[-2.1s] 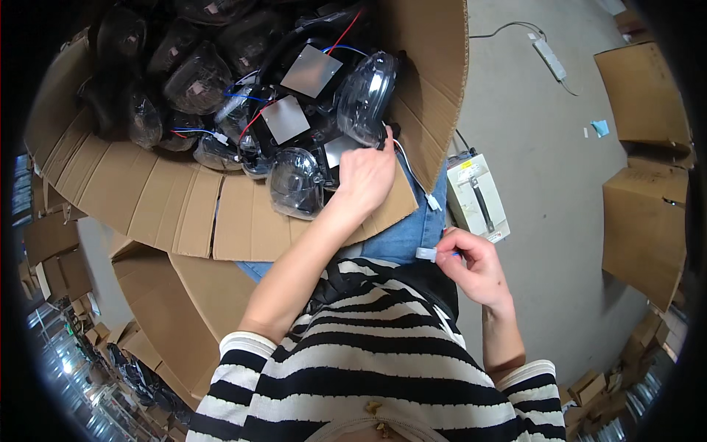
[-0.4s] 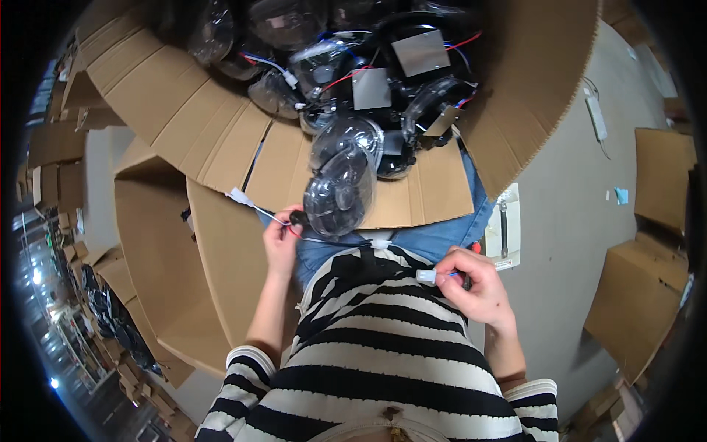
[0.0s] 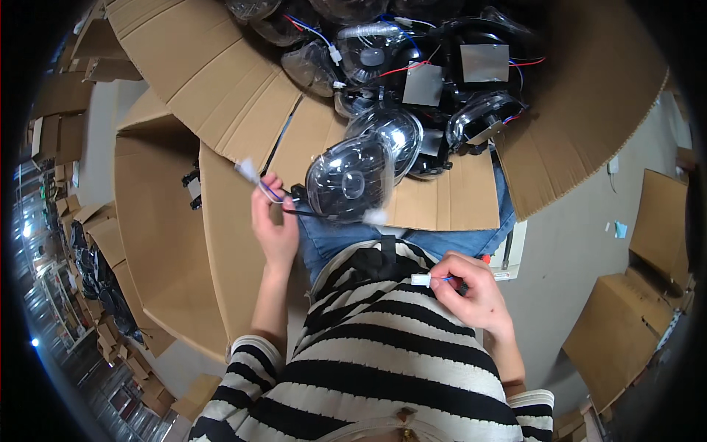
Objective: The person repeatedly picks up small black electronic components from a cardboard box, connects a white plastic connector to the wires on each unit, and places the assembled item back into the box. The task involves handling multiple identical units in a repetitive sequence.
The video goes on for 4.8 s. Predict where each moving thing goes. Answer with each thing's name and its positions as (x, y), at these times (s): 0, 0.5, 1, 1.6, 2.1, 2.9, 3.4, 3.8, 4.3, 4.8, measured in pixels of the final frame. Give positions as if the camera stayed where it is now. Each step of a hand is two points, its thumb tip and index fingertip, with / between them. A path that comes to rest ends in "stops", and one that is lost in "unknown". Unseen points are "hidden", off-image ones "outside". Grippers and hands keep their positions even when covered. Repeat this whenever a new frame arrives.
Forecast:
white test connector with wires: (421, 281) (389, 272) (367, 235) (370, 229) (391, 255) (437, 245) (434, 261) (435, 258) (432, 259) (450, 263)
black lamp unit with clear lens: (349, 180) (344, 173) (344, 175) (348, 176) (348, 177) (353, 182) (164, 213) hidden hidden hidden
black lamp unit with clear lens: (391, 135) (391, 135) (391, 135) (391, 135) (391, 135) (391, 135) (391, 135) (391, 135) (378, 161) (331, 179)
left hand: (287, 195)/(281, 188) (299, 194)/(306, 167) (327, 222)/(341, 217) (338, 231)/(351, 219) (334, 234)/(346, 228) (249, 258)/(268, 231) (141, 205)/(144, 200) (286, 157)/(284, 141) (365, 140)/(363, 129) (311, 171)/(328, 164)
right hand: (435, 285)/(436, 280) (403, 275)/(405, 270) (384, 237)/(386, 235) (380, 233)/(388, 235) (405, 255)/(405, 252) (443, 250)/(443, 250) (448, 263)/(447, 263) (448, 263)/(448, 263) (447, 263)/(446, 263) (464, 266)/(463, 267)

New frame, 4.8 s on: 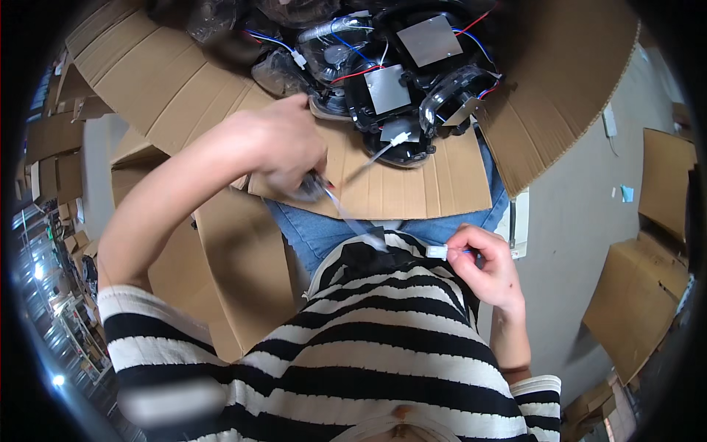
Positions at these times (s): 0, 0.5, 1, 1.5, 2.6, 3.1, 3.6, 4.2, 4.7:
white test connector with wires: (436, 252) (443, 245) (432, 250) (430, 232) (462, 232) (455, 242) (464, 242) (458, 238) (461, 246)
black lamp unit with clear lens: (306, 183) (301, 97) (287, 98) (317, 151) (326, 159) (336, 158) (328, 163) (323, 164) (218, 251)
left hand: (286, 179)/(304, 168) (330, 168)/(337, 150) (350, 174)/(346, 167) (405, 192)/(415, 178) (409, 209)/(422, 205) (393, 229)/(406, 222) (396, 223)/(412, 214) (398, 229)/(418, 216) (79, 292)/(71, 282)
right hand: (451, 253)/(450, 254) (455, 248)/(456, 249) (444, 254)/(445, 253) (441, 238)/(442, 237) (469, 235)/(467, 235) (465, 243)/(466, 245) (472, 244)/(474, 250) (464, 238)/(464, 245) (468, 248)/(464, 256)

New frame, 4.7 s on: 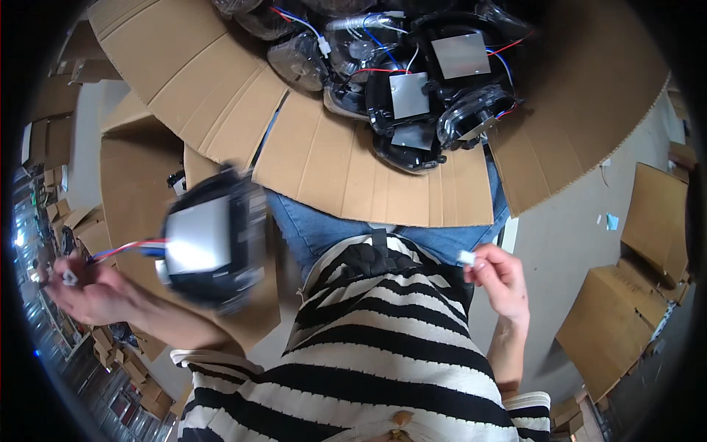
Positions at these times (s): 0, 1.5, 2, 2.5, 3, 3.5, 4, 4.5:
white test connector with wires: (466, 259) (439, 253) (434, 252) (433, 257) (432, 266) (449, 267) (453, 290) (454, 293)
black lamp unit with clear lens: (405, 97) (401, 99) (395, 119) (372, 124) (342, 164) (390, 191) (388, 171) (398, 174)
left hand: (58, 273)/(51, 261) (416, 58)/(394, 50) (411, 39)/(404, 44) (389, 172)/(384, 149) (415, 199)/(415, 197) (412, 152)/(430, 162) (406, 271)/(386, 282) (418, 274)/(392, 286)
right hand: (473, 261)/(467, 268) (449, 259)/(446, 262) (445, 258)/(442, 261) (445, 263)/(442, 264) (443, 268)/(442, 270) (463, 270)/(461, 272) (466, 292)/(466, 291) (466, 297)/(468, 295)

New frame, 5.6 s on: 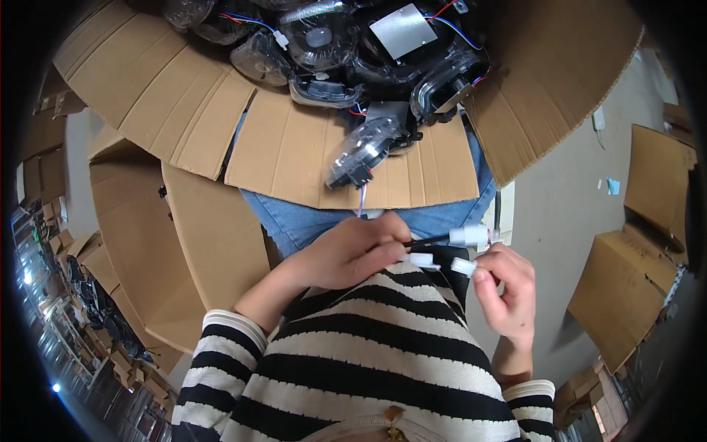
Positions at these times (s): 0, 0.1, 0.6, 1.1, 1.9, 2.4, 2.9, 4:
white test connector with wires: (463, 266) (464, 270) (465, 289) (467, 287) (499, 261) (458, 265) (457, 261) (412, 258)
black lamp unit with clear lens: (362, 152) (354, 149) (317, 165) (362, 177) (272, 229) (167, 209) hidden hidden
black lamp unit with clear lens: (403, 32) (403, 32) (403, 32) (403, 32) (403, 32) (403, 32) (411, 40) (299, 197)
left hand: (399, 246)/(401, 251) (388, 239)/(402, 234) (361, 270)/(377, 262) (371, 255)/(386, 250) (97, 307)/(97, 283) (141, 188)/(145, 184) (433, 27)/(425, 9) (259, 189)/(266, 187)
right hand: (471, 275)/(473, 273) (473, 278)/(476, 276) (475, 289)/(475, 289) (482, 286)/(483, 284) (504, 266)/(502, 264) (475, 266)/(473, 266) (470, 267)/(466, 265) (427, 261)/(425, 259)

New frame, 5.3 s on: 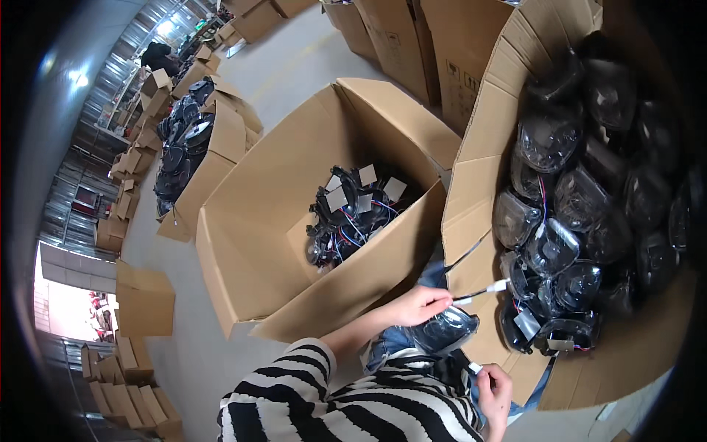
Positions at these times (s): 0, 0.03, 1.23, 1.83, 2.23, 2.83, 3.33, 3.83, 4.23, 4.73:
white test connector with wires: (475, 368) (476, 364) (468, 355) (476, 349) (478, 344) (480, 385) (502, 371) (506, 376) (495, 403) (501, 413)
black lamp unit with clear lens: (445, 329) (446, 328) (465, 326) (463, 328) (458, 330) (467, 332) (473, 334) (473, 337) (313, 168) hidden
left hand: (449, 296)/(457, 300) (449, 299)/(457, 303) (446, 340)/(455, 338) (456, 331)/(467, 328) (460, 334)/(464, 330) (481, 324)/(491, 318) (471, 336)/(484, 335) (457, 318)/(471, 310) (211, 114)/(215, 110) (502, 269)/(505, 266)
right hand: (483, 372)/(479, 378) (484, 369)/(479, 375) (474, 365)/(473, 364) (483, 356)/(479, 358) (485, 356)/(485, 354) (487, 391)/(490, 388) (505, 379)/(509, 378) (511, 383)/(513, 386) (499, 412)/(501, 411) (502, 422)/(504, 422)

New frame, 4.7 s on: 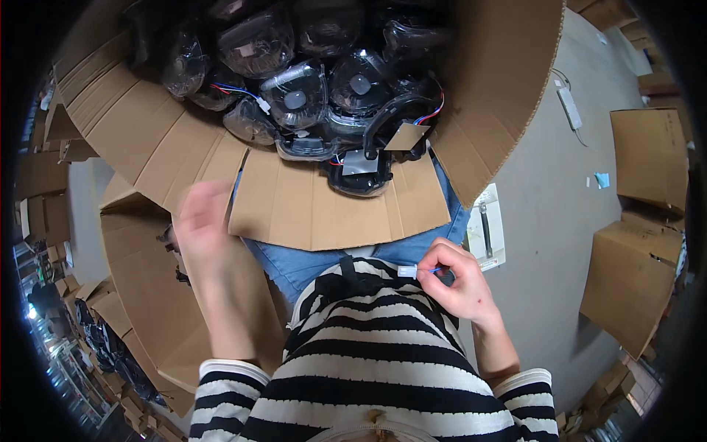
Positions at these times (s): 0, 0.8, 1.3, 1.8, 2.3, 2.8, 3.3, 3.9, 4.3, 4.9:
white test connector with wires: (407, 272) (431, 270) (429, 281) (412, 248) (409, 235) (397, 235) (451, 235) (440, 243) (466, 233) (440, 244)
black lamp unit with clear lens: (402, 125) (365, 166) (357, 165) (356, 166) (359, 163) (361, 162) (365, 158) (364, 160) (360, 149) (150, 241)
left hand: (218, 195)/(223, 187) (362, 223)/(359, 210) (372, 247)/(384, 232) (380, 260)/(388, 240) (383, 260)/(374, 272) (389, 255)/(368, 271) (385, 233)/(395, 234) (378, 236)/(387, 236) (348, 194)/(358, 192) (38, 301)/(37, 287)
right hand: (422, 276)/(425, 273) (445, 275)/(446, 273) (440, 282)/(442, 279) (426, 251)/(428, 248) (422, 235)/(421, 232) (415, 236)/(415, 228) (461, 234)/(462, 230) (455, 244)/(461, 244) (474, 238)/(476, 236) (452, 248)/(456, 246)

